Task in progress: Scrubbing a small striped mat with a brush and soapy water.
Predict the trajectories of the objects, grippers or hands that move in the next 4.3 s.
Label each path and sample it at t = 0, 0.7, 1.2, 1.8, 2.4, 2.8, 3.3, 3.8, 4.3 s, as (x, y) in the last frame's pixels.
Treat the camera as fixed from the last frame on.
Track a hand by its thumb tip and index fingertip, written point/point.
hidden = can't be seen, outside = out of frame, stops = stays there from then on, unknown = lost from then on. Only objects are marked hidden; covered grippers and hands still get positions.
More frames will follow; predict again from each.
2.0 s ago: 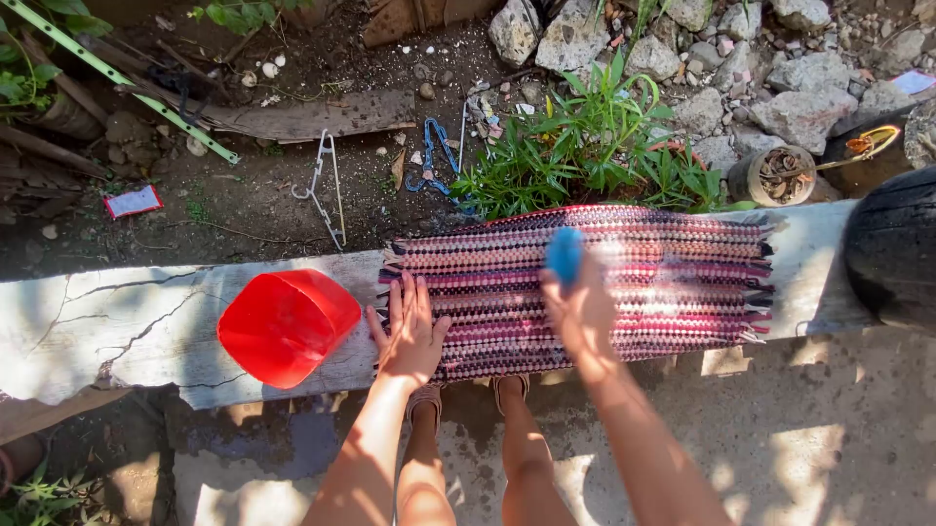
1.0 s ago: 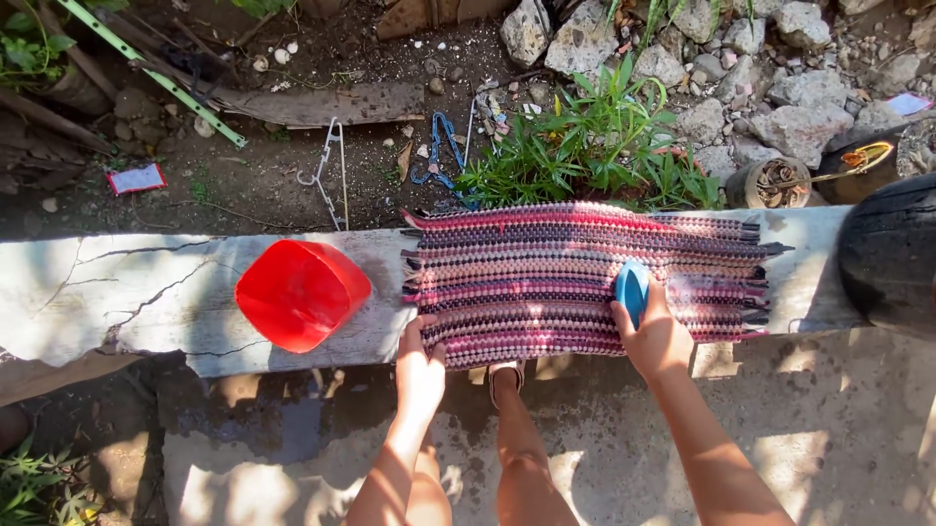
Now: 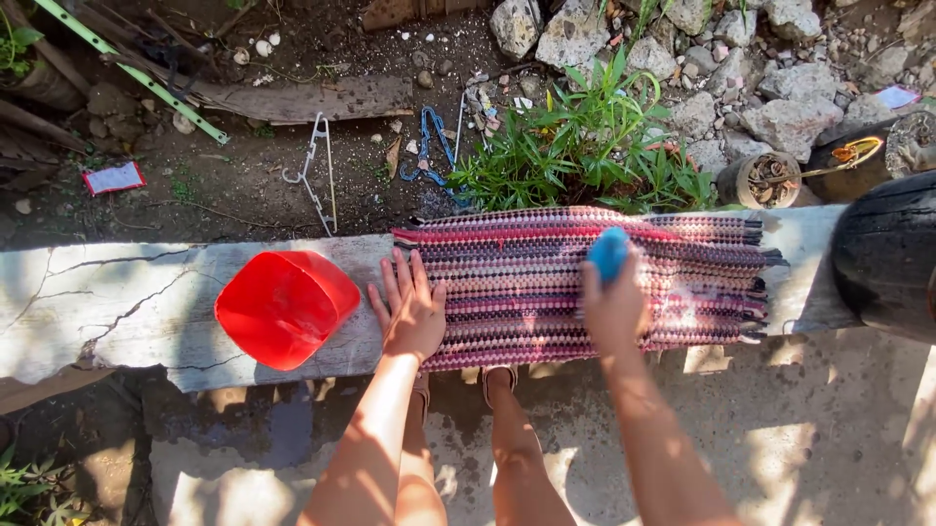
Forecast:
blue scrub brush: (607, 256) (558, 256) (628, 252) (615, 295) (460, 275) (596, 256) (637, 234) (469, 247) (466, 253)
left hand: (440, 285)/(412, 252) (443, 287)/(414, 251) (440, 290)/(412, 251) (439, 343)/(424, 305) (424, 298)/(414, 257) (430, 296)/(417, 257) stops
right hand: (584, 264)/(619, 248) (542, 265)/(572, 249) (614, 259)/(654, 233) (597, 308)/(631, 278) (451, 289)/(471, 251) (572, 262)/(603, 243) (614, 240)/(651, 222) (458, 260)/(482, 227) (453, 263)/(485, 231)

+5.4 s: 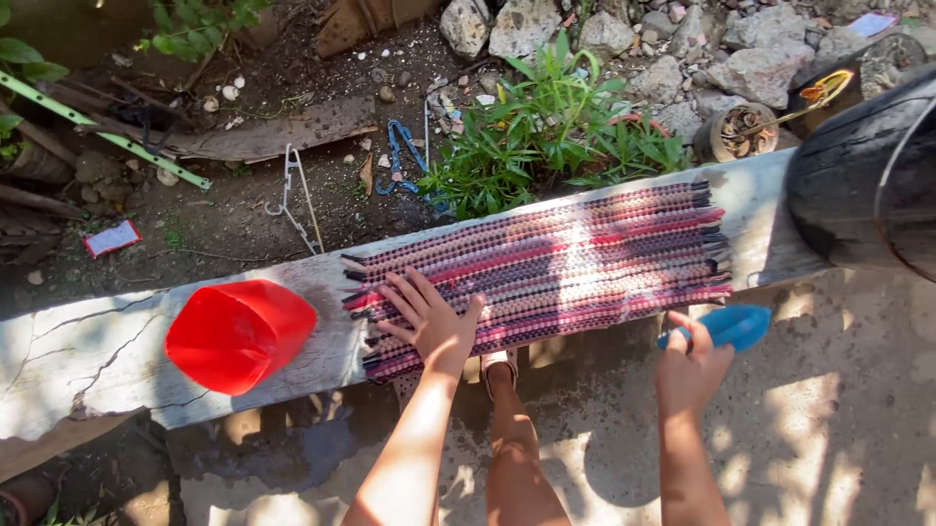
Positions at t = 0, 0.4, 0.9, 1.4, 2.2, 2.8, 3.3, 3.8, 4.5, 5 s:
blue scrub brush: (724, 329) (758, 262) (730, 257) (683, 233) (568, 237) (607, 215) (760, 193) (577, 235) (611, 261) (464, 302)
striped woven mat: (538, 278) (538, 278) (529, 281) (521, 289) stops
left hand: (481, 292)/(401, 271) (550, 278)/(499, 208) (484, 251)/(473, 245) (526, 268)/(498, 220) (540, 313)/(491, 243) (542, 309)/(494, 238) (538, 308)/(490, 240) (535, 309)/(486, 242) (489, 303)/(470, 262) (291, 375)/(249, 342)
right hand: (678, 333)/(680, 316) (682, 269)/(719, 272) (682, 272)/(694, 273) (671, 249)/(721, 196) (556, 242)/(566, 224) (599, 216)/(613, 188) (736, 194)/(778, 171) (577, 240)/(590, 211) (609, 278)/(623, 253) (483, 345)/(475, 286)

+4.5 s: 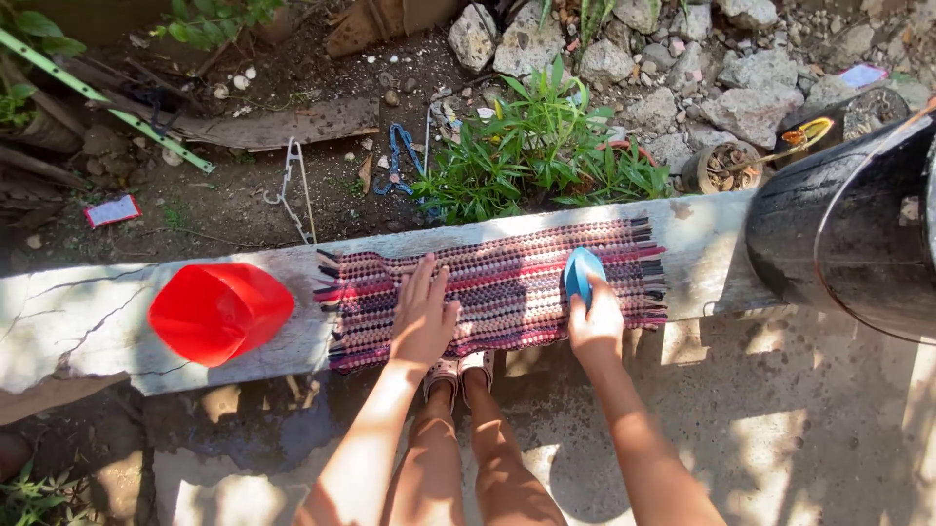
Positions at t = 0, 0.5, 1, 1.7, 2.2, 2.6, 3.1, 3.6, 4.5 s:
blue scrub brush: (584, 279) (437, 304) (453, 311) stops
red plastic scoop container: (219, 313) (211, 314) (297, 291) (803, 337) outside (864, 220) (827, 231) outside (824, 255)
left hand: (459, 306)/(445, 266) (263, 355)/(227, 319) (299, 381)/(307, 348) (743, 417)/(784, 408) outside (854, 269)/(833, 250) (801, 308)/(778, 291) (813, 296)/(779, 282) (895, 262)/(898, 238)
right hand: (576, 294)/(591, 272) (447, 346)/(444, 289) (449, 420)/(465, 375) (760, 438)/(931, 413) outside (850, 249)/(847, 249) (795, 268)/(781, 262) outside (854, 208)/(841, 212)

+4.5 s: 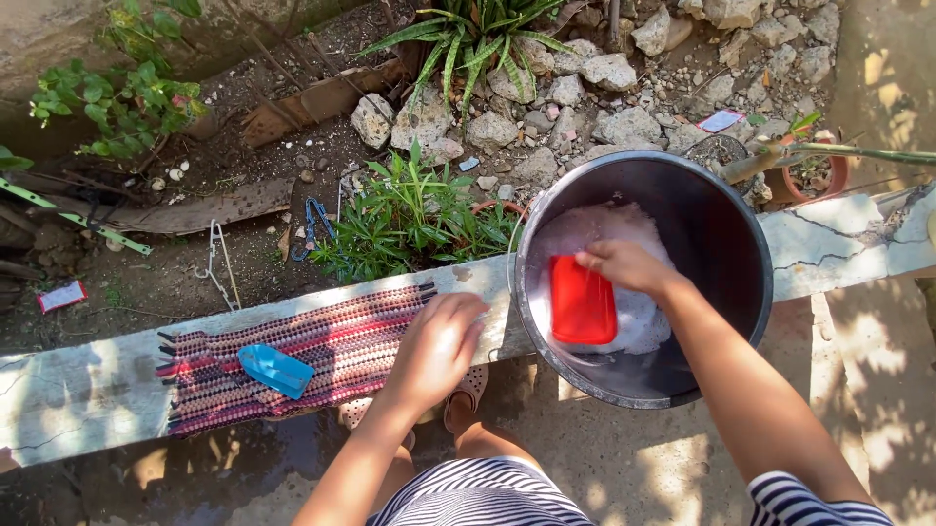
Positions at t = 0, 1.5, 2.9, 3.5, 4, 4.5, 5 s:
red plastic scoop container: (582, 300) (613, 217) (608, 226) (612, 230) (599, 246) (604, 291) (573, 272)
left hand: (478, 329)/(482, 309) (593, 247)/(587, 238) (593, 249)/(582, 244) (595, 250)/(586, 245) (583, 265)/(585, 257) (509, 288)/(513, 273) (463, 336)/(466, 323)
right hand: (578, 261)/(582, 262) (545, 300)/(543, 290) (569, 301)/(565, 291) (578, 326)/(580, 307) (603, 288)/(590, 263) (593, 324)/(579, 299) (570, 304)/(561, 295)

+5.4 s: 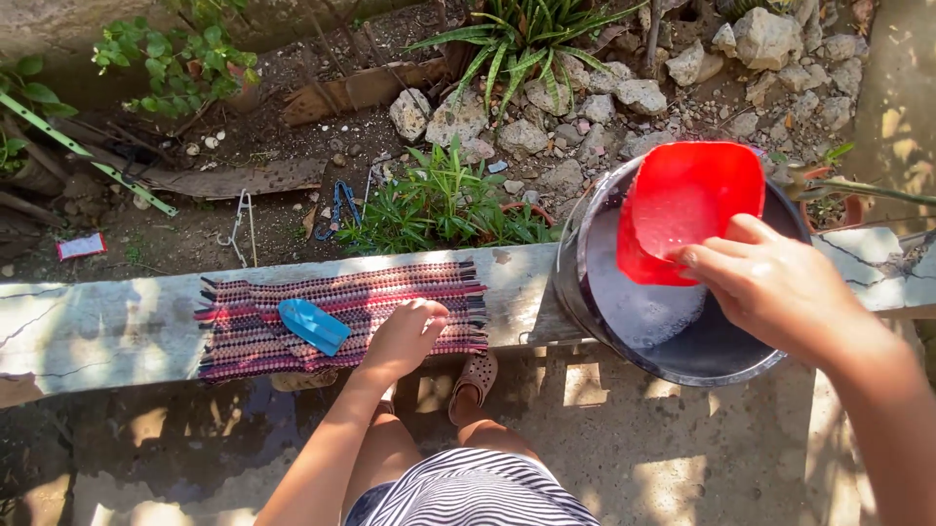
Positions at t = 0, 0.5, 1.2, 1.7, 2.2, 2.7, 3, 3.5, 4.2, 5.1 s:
blue scrub brush: (313, 324) (313, 324) (313, 324) (313, 324) (313, 324) (331, 303) (370, 289) (292, 288) (335, 271) (411, 254)
red plastic scoop container: (687, 212) (460, 343) (461, 337) (436, 310) (696, 261) (624, 252) stops
left hand: (441, 321)/(442, 313) (382, 331)/(382, 315) (420, 326)/(436, 307) (408, 329)/(415, 294) (389, 333)/(404, 313) (349, 316)/(333, 300) (354, 329)/(366, 318) (321, 321)/(283, 273) (321, 342)/(285, 270) (326, 345)/(288, 271)
right hand: (706, 282)/(682, 263) (487, 379)/(449, 359) (413, 357)/(419, 359) (440, 311)/(447, 292) (711, 273)/(723, 260) (399, 309)/(406, 279) (351, 317)/(390, 277) (291, 315)/(306, 269) (332, 293)/(350, 255) (383, 268)/(418, 253)

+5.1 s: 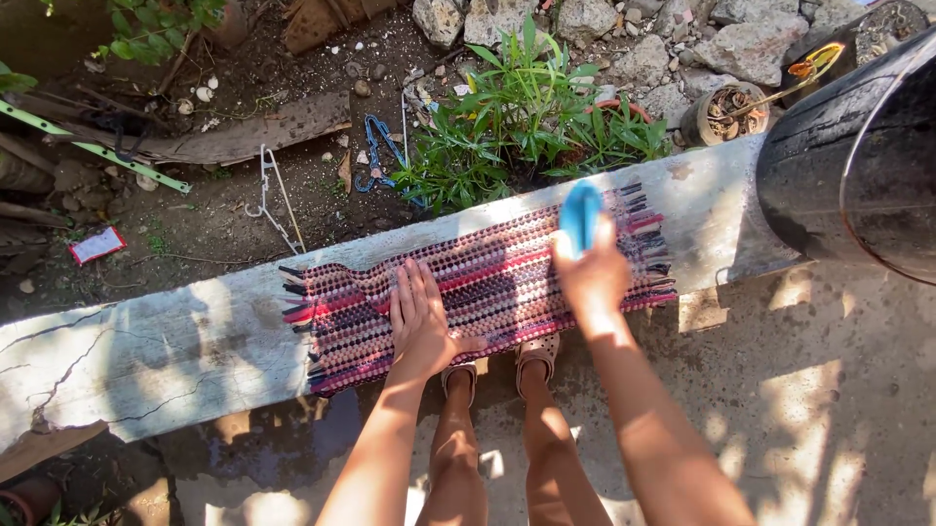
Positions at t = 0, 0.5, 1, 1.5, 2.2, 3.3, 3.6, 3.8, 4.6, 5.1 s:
blue scrub brush: (581, 218) (626, 207) (657, 186) (596, 226) (670, 200) (601, 241) (575, 248) (490, 276) (605, 196) (681, 242)
left hand: (490, 346)/(420, 265) (497, 342)/(426, 260) (500, 340)/(432, 261) (495, 340)/(427, 261) (497, 339)/(427, 260) (492, 342)/(425, 262) (494, 343)/(423, 263) (483, 338)/(423, 264) (496, 343)/(425, 261) (487, 314)/(437, 252)
right hand: (549, 242)/(586, 215) (595, 228)/(634, 199) (620, 213)/(663, 182) (583, 247)/(612, 214) (640, 226)/(677, 197) (584, 259)/(607, 225) (556, 267)/(592, 234) (497, 295)/(511, 259) (590, 224)/(623, 185) (634, 267)/(681, 246)

